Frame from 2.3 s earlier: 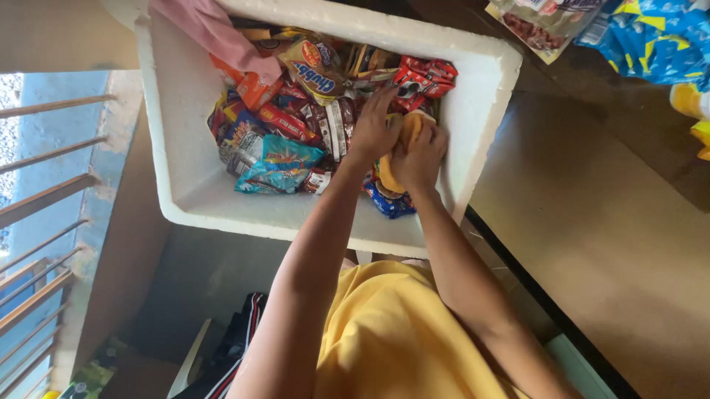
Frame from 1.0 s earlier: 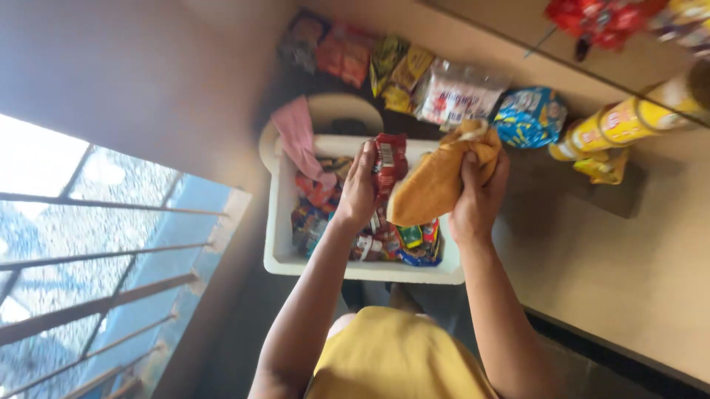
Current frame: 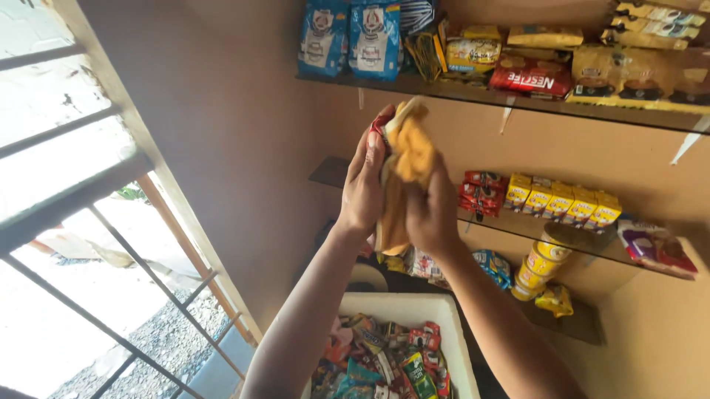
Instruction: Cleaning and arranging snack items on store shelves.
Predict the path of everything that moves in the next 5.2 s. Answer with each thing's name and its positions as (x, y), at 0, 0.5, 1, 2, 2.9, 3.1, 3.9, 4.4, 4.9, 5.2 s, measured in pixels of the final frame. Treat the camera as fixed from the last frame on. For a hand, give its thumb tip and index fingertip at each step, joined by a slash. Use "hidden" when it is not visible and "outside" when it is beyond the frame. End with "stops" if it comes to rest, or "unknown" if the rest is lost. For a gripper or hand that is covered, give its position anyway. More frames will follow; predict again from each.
orange cleaning cloth: (406, 161) (437, 163) (433, 171) (457, 194) (440, 218) (440, 222) (457, 197) (479, 165) (406, 155) (431, 132)
red Great Taste coffee sachet: (379, 127) (406, 163) (404, 142) (411, 132) (424, 145) (415, 152) (403, 174) (419, 169) (376, 120) (405, 142)
left hand: (373, 134)/(390, 110) (403, 149)/(419, 144) (395, 141)/(405, 124) (386, 119)/(390, 113) (402, 138)/(405, 129) (383, 131)/(384, 124) (389, 155)/(375, 142) (383, 168)/(373, 136) (400, 169)/(397, 146) (407, 174)/(395, 138)
right hand: (411, 171)/(417, 139) (436, 139)/(437, 106) (430, 173)/(432, 147) (471, 156)/(462, 142) (440, 173)/(426, 168) (436, 184)/(425, 172) (435, 189)/(460, 165) (459, 157)/(484, 128) (386, 180)/(400, 132) (417, 136)/(431, 97)

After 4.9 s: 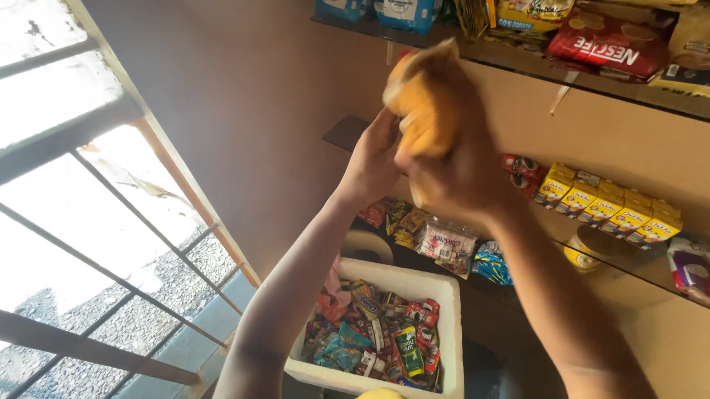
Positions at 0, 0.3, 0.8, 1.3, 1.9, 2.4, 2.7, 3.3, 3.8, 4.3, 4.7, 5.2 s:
orange cleaning cloth: (426, 111) (464, 87) (464, 109) (439, 144) (440, 211) (488, 265) (533, 261) (561, 194) (536, 198) (474, 278) (434, 329) (408, 363)
red Great Taste coffee sachet: (402, 64) (432, 98) (430, 114) (414, 130) (416, 188) (451, 231) (499, 225) (515, 181) (505, 188) hidden hidden hidden
red Great Taste coffee sachet: hidden hidden hidden hidden hidden hidden hidden hidden hidden hidden (419, 317) (409, 339)
left hand: (420, 130)/(421, 101) (427, 137)/(422, 91) (415, 140)/(415, 103) (413, 158)/(422, 111) (405, 196)/(409, 150) (451, 225)/(442, 219) (479, 209)/(481, 209) (497, 175)/(495, 170) (506, 184)/(508, 175) (472, 210)/(462, 212) (403, 314)/(404, 309) (401, 358)/(399, 353)
right hand: (398, 140)/(422, 80) (447, 91)/(473, 41) (451, 105)/(466, 72) (425, 147)/(449, 99) (437, 192)/(434, 183) (471, 249)/(481, 249) (528, 236)/(530, 232) (553, 191)/(570, 173) (537, 202)/(538, 181) unknown

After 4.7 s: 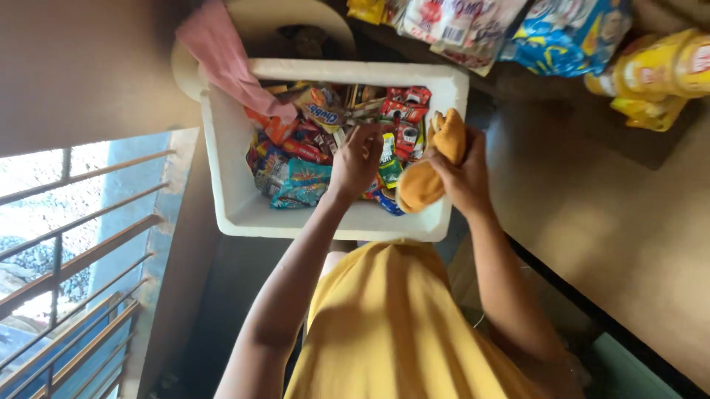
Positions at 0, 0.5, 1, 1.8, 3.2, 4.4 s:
orange cleaning cloth: (433, 161) (397, 155) (399, 164) (335, 205) hidden hidden
red Great Taste coffee sachet: (407, 139) (396, 140) (390, 140) (317, 135) hidden hidden
left hand: (380, 139)/(381, 128) (389, 140)/(387, 132) (391, 149)/(379, 140) (322, 181)/(321, 129) unknown
right hand: (432, 152)/(455, 128) (397, 154)/(409, 136) (403, 156)/(408, 145) (340, 257)/(340, 205) unknown

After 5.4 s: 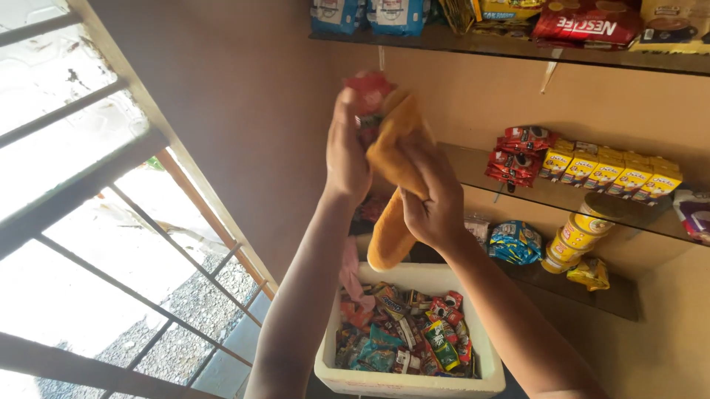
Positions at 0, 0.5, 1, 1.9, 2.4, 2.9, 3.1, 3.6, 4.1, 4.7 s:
orange cleaning cloth: (395, 172) (439, 146) (443, 191) (451, 195) (463, 221) (522, 222) (525, 214) (520, 213) (523, 213) (522, 220)
red Great Taste coffee sachet: (369, 102) (389, 131) (391, 120) (397, 134) (477, 110) (537, 87) (536, 94) (530, 96) (524, 95) (512, 110)
left hand: (348, 98)/(377, 77) (375, 107)/(396, 100) (362, 111)/(362, 106) (364, 130)/(369, 137) (393, 175)/(393, 184) (474, 187)/(467, 165) (483, 184)/(476, 167) (484, 184)/(477, 170) (488, 194)/(475, 170) (487, 198)/(479, 175)
right hand: (399, 173)/(396, 143) (434, 90)/(449, 67) (434, 138)/(448, 108) (440, 151)/(454, 122) (448, 194)/(466, 170) (504, 200)/(522, 182) (508, 195)/(527, 183) (511, 202)/(515, 181) (506, 201)/(519, 186) (511, 202)/(528, 193)

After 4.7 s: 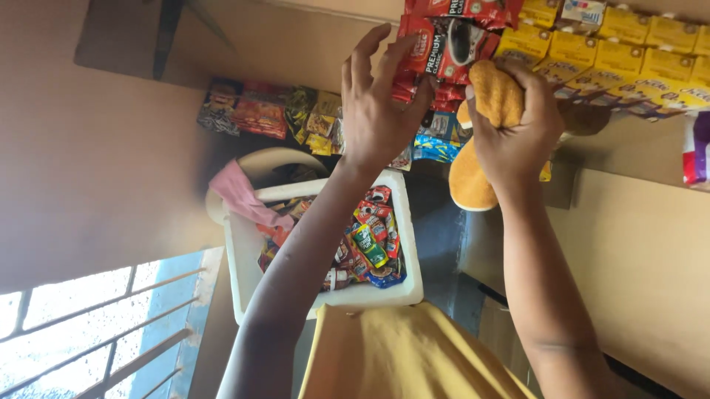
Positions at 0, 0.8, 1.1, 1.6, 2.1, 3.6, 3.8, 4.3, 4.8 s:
orange cleaning cloth: (486, 127) (428, 198) (387, 232) (382, 228) (385, 229) outside hidden hidden hidden
red Great Taste coffee sachet: (447, 48) outside stops
red Great Taste coffee sachet: (375, 209) (375, 209) (375, 209) (375, 209) (353, 202) hidden hidden hidden hidden
left hand: (427, 80)/(408, 35) (392, 139)/(373, 108) (359, 207)/(352, 190) (366, 224)/(361, 216) (371, 210)/(364, 201) (146, 308)/(156, 202) outside unknown
right hand: (472, 86)/(507, 66) (420, 169)/(440, 145) (378, 204)/(382, 190) (384, 224)/(387, 203) (387, 218)/(388, 198) outside unknown

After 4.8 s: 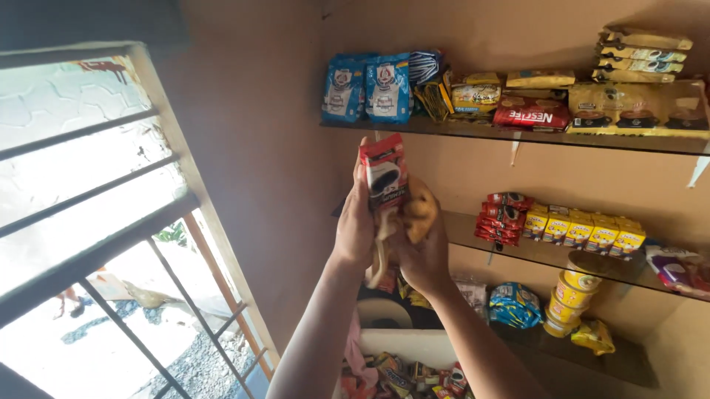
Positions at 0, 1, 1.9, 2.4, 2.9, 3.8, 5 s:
orange cleaning cloth: (410, 222) (448, 198) (407, 204) (421, 223) (407, 198) (428, 215) (470, 290)
red Great Taste coffee sachet: (385, 174) (377, 194) (386, 181) (395, 179) (380, 195) (379, 210) (428, 266)
left hand: (362, 176)/(373, 147) (348, 187)/(383, 186) (369, 192)/(398, 186) (375, 190)/(371, 166) (367, 204)/(392, 197) (363, 194)/(360, 187) (408, 269)/(402, 251)
right hand: (395, 213)/(412, 175) (433, 203)/(441, 179) (385, 236)/(409, 182) (407, 221)/(425, 198) (384, 208)/(402, 171) (416, 220)/(416, 191) (463, 280)/(471, 258)

